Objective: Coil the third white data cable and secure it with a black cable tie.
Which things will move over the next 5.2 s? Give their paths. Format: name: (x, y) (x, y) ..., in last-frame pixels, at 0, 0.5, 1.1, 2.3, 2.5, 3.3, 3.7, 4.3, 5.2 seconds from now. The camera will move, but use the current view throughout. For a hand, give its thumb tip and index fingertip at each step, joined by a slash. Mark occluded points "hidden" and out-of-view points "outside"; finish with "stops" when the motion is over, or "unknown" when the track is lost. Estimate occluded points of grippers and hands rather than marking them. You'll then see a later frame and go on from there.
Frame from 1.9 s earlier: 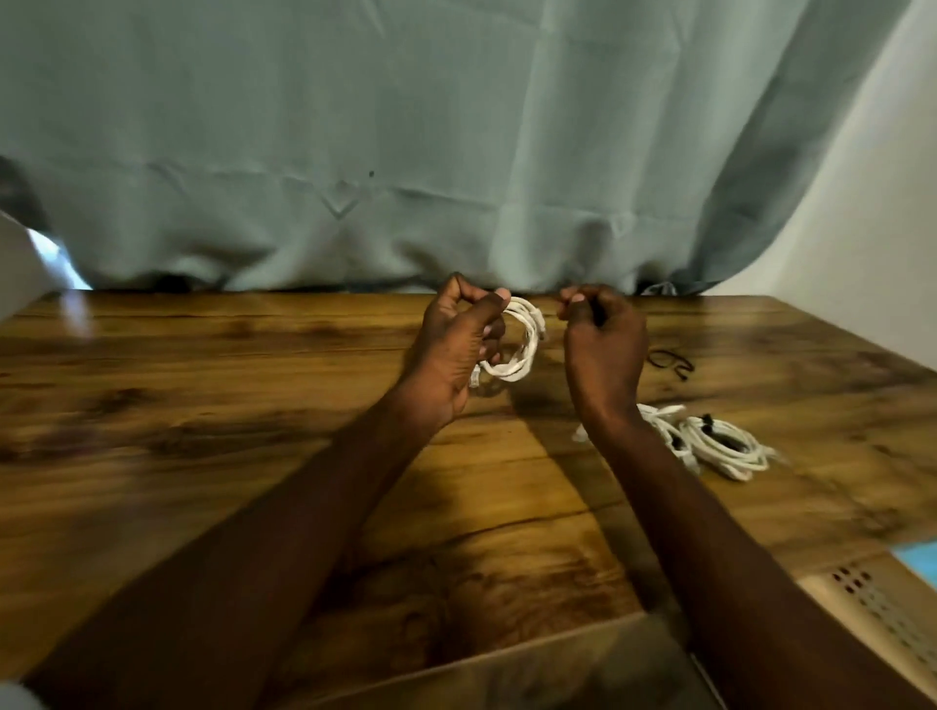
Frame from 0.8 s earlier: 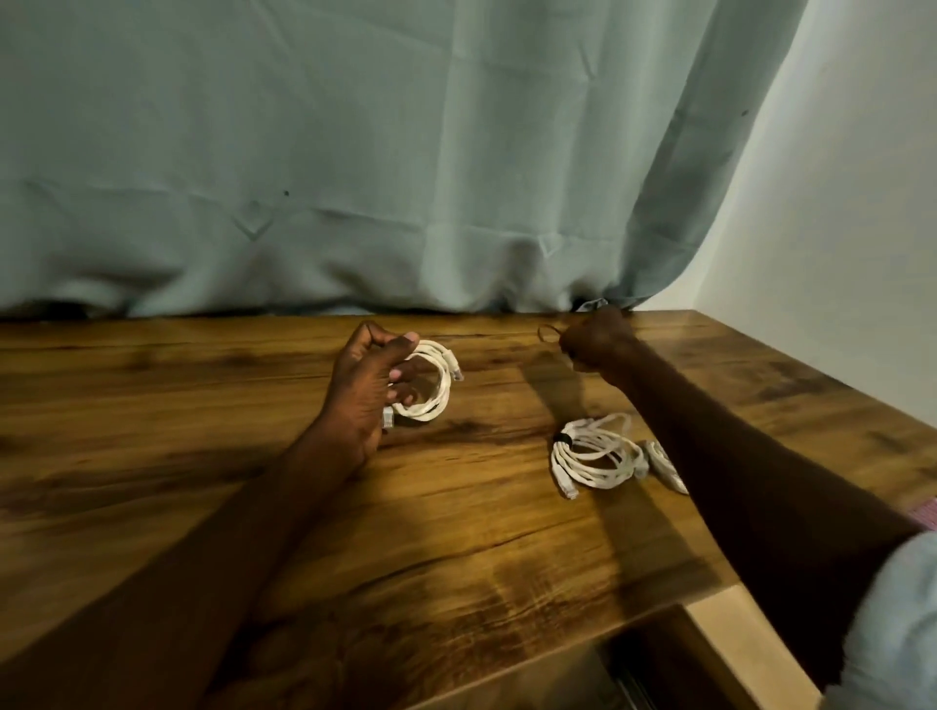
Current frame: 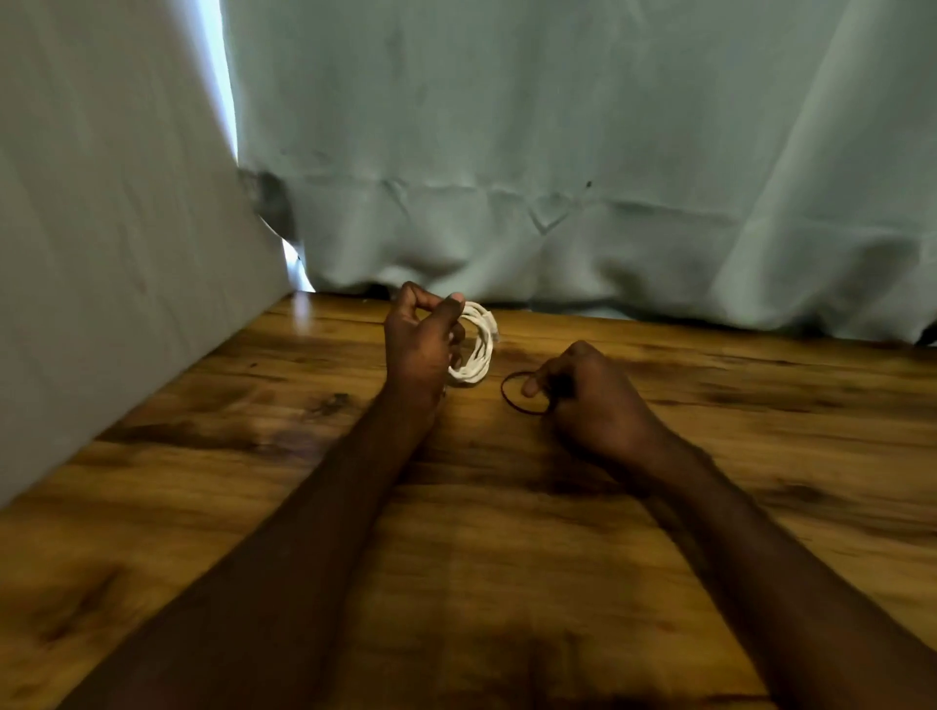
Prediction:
coiled white data cable: (473, 343) (482, 348) (479, 347) (500, 357) (501, 355) (566, 345) (566, 332) (538, 350) (469, 348)
black cable tie: (520, 392) (510, 404) (549, 376) (568, 408) (570, 397) (520, 410) (536, 396) (532, 413) (511, 305)
left hand: (459, 300)/(440, 311) (469, 303)/(454, 314) (467, 303)/(450, 316) (493, 311)/(476, 322) (492, 310)/(476, 321) (551, 313)/(534, 330) (555, 315)/(547, 319) (533, 299)/(555, 316) (439, 305)/(464, 311)
right hand: (559, 404)/(527, 389) (506, 404)/(502, 382) (550, 355)/(532, 336) (582, 372)/(575, 367) (570, 357)/(557, 341) (545, 352)/(541, 361) (580, 328)/(577, 347) (547, 318)/(534, 319) (562, 295)/(532, 303)

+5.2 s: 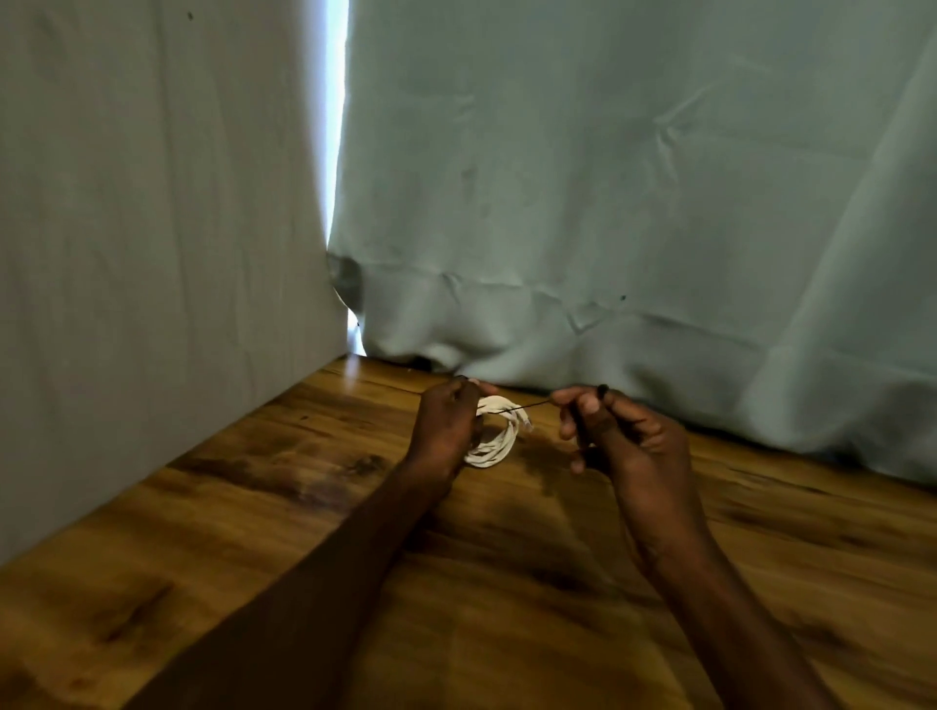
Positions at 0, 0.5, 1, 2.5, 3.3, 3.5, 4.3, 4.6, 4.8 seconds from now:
coiled white data cable: (498, 430) (527, 445) (546, 463) (553, 495) (553, 480) stops
black cable tie: (539, 403) (573, 450) (567, 478) (551, 480) (561, 468) (563, 474) (570, 488) (570, 495) (569, 495)
left hand: (476, 388)/(497, 396) (510, 395)/(532, 394) (547, 402)/(553, 422) (574, 444)/(574, 466) (567, 430)/(572, 436) (568, 431)/(573, 439) stops
right hand: (584, 401)/(557, 403) (607, 393)/(597, 393) (600, 398)/(585, 403) (578, 423)/(573, 429) (592, 423)/(589, 423) stops

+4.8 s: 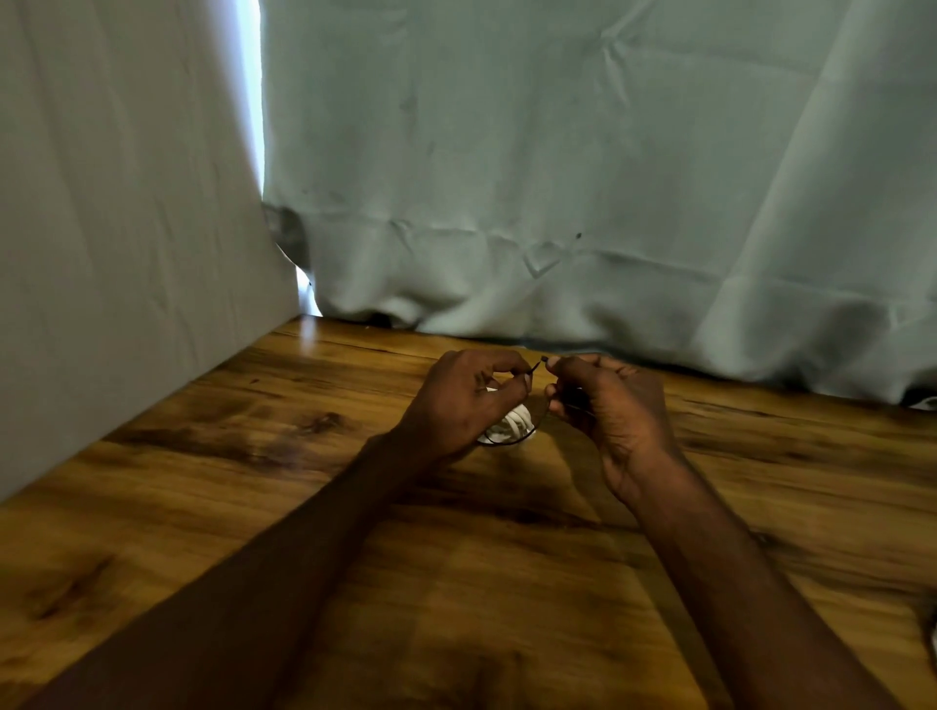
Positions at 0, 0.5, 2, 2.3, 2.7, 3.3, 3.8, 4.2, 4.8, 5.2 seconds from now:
coiled white data cable: (509, 423) (507, 423) (486, 391) (488, 393) (512, 384) (502, 397) (523, 406) (561, 446) (552, 422) (509, 412)
black cable tie: (529, 435) (521, 417) (487, 396) (499, 364) (524, 360) (501, 375) (537, 369) (574, 395) (545, 392) (517, 372)
left hand: (526, 375)/(532, 384) (525, 373)/(529, 385) (470, 321)/(492, 355) (469, 326)/(481, 369) (497, 359)/(507, 350) (489, 362)/(499, 357) (517, 368)/(524, 371) (560, 416)/(568, 387) (525, 394)/(545, 379) (511, 385)/(513, 376)
right hand: (551, 365)/(549, 368) (543, 368)/(537, 372) (538, 385)/(529, 379) (512, 374)/(520, 380) (542, 377)/(536, 380) (514, 395)/(502, 395) (556, 360)/(548, 370) (591, 360)/(585, 370) (574, 384)/(570, 393) (533, 397)/(527, 381)

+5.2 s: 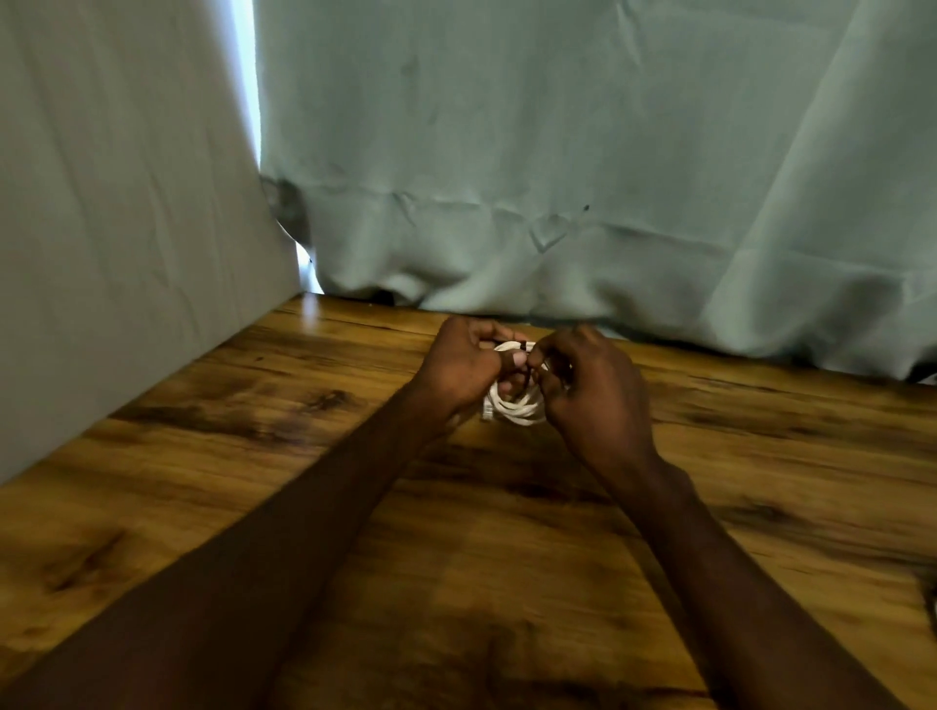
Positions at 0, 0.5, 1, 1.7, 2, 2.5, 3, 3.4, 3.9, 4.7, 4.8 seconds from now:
coiled white data cable: (515, 388) (510, 392) (549, 415) (539, 394) (517, 394) (514, 399) (566, 412) (557, 396) (536, 359) stops
black cable tie: (524, 348) (519, 350) (563, 368) (537, 358) (525, 357) (526, 352) (575, 368) (573, 367) (552, 363) stops
left hand: (518, 361)/(520, 352) (510, 366)/(533, 359) (539, 386)/(543, 360) (529, 368)/(536, 356) (516, 371)/(516, 360) (514, 361)/(521, 357) (560, 381)/(570, 373) (561, 374)/(567, 361) (537, 368)/(542, 360) stops
right hand: (540, 373)/(534, 357) (536, 367)/(523, 352) (557, 357)/(553, 356) (549, 351)/(552, 342) (541, 368)/(531, 354) (525, 360)/(526, 349) (563, 346)/(574, 341) (583, 334)/(586, 338) (569, 341)/(568, 355) (568, 362)/(568, 361) (567, 363)/(565, 362)

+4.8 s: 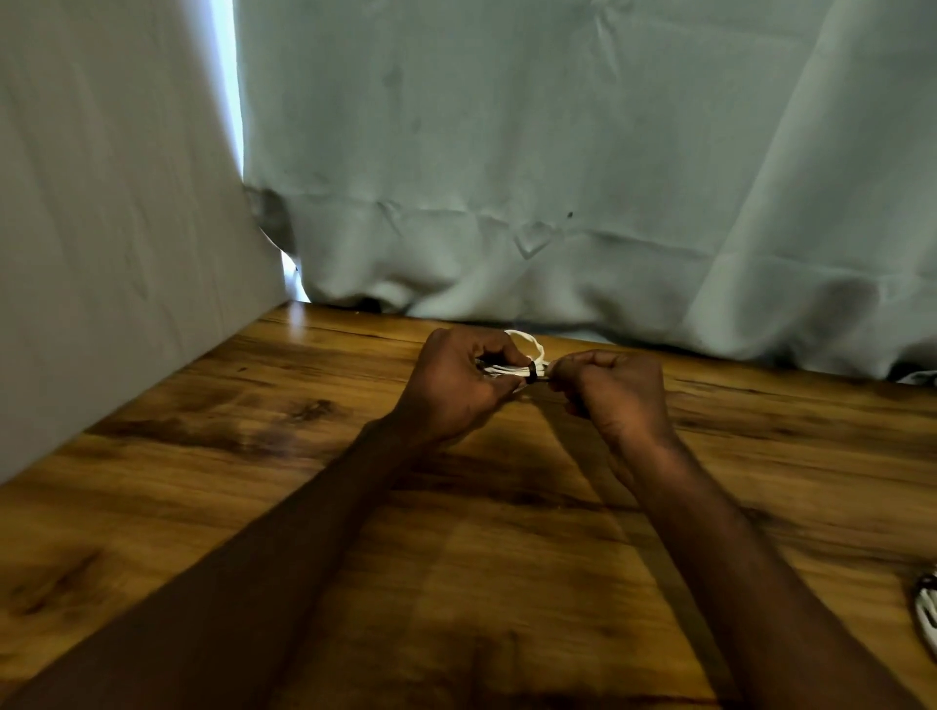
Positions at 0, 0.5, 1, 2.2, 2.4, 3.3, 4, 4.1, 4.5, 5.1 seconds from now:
coiled white data cable: (520, 362) (520, 359) (511, 362) (537, 388) (541, 388) (526, 388) (516, 398) (513, 381) (516, 383) (520, 399)
black cable tie: (534, 373) (535, 374) (532, 376) (558, 380) (557, 387) (522, 349) (513, 360) (502, 354) (511, 361) (526, 370)
left hand: (525, 378)/(529, 366) (525, 378)/(530, 365) (523, 378)/(535, 367) (547, 392)/(544, 375) (545, 397)/(548, 383) (508, 359)/(524, 341) (505, 362)/(508, 377) (493, 364)/(507, 375) (505, 368)/(516, 367) (519, 367)/(515, 361)
right hand: (552, 369)/(550, 368) (547, 373)/(553, 376) (534, 359)/(533, 367) (566, 358)/(574, 348) (561, 366)/(572, 343) (546, 348)/(542, 336) (533, 379)/(516, 364) (506, 383)/(503, 363) (520, 363)/(521, 356) (540, 372)/(547, 361)

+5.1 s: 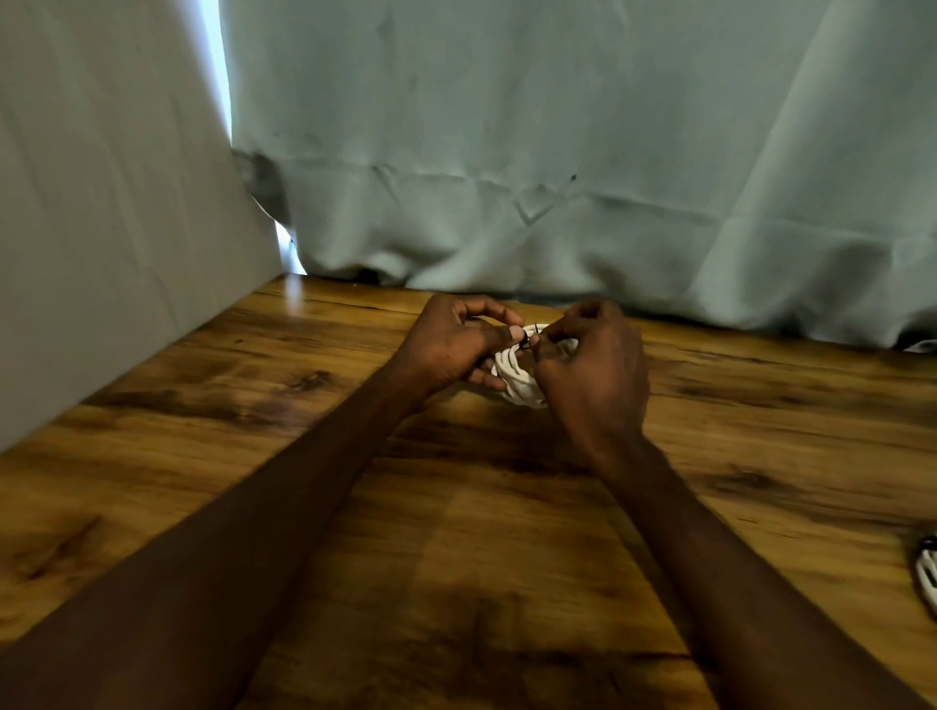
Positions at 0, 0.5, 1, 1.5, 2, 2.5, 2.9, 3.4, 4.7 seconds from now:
coiled white data cable: (521, 367) (529, 352) (530, 363) (525, 360) (528, 351) (532, 346) (533, 352) (530, 351) (549, 327)
left hand: (520, 335)/(516, 329) (525, 329)/(531, 313) (527, 342)/(529, 331) (524, 337)/(526, 326) (523, 329)/(526, 318) (526, 327)/(530, 313) (525, 336)/(530, 323) (523, 337)/(528, 326) (525, 333)/(536, 322)
right hand: (542, 340)/(549, 329) (548, 324)/(560, 310) (540, 344)/(552, 336) (541, 344)/(550, 335) (540, 336)/(545, 321) (548, 335)/(546, 316) (551, 333)/(552, 313) (540, 348)/(539, 321) (546, 327)/(552, 316)

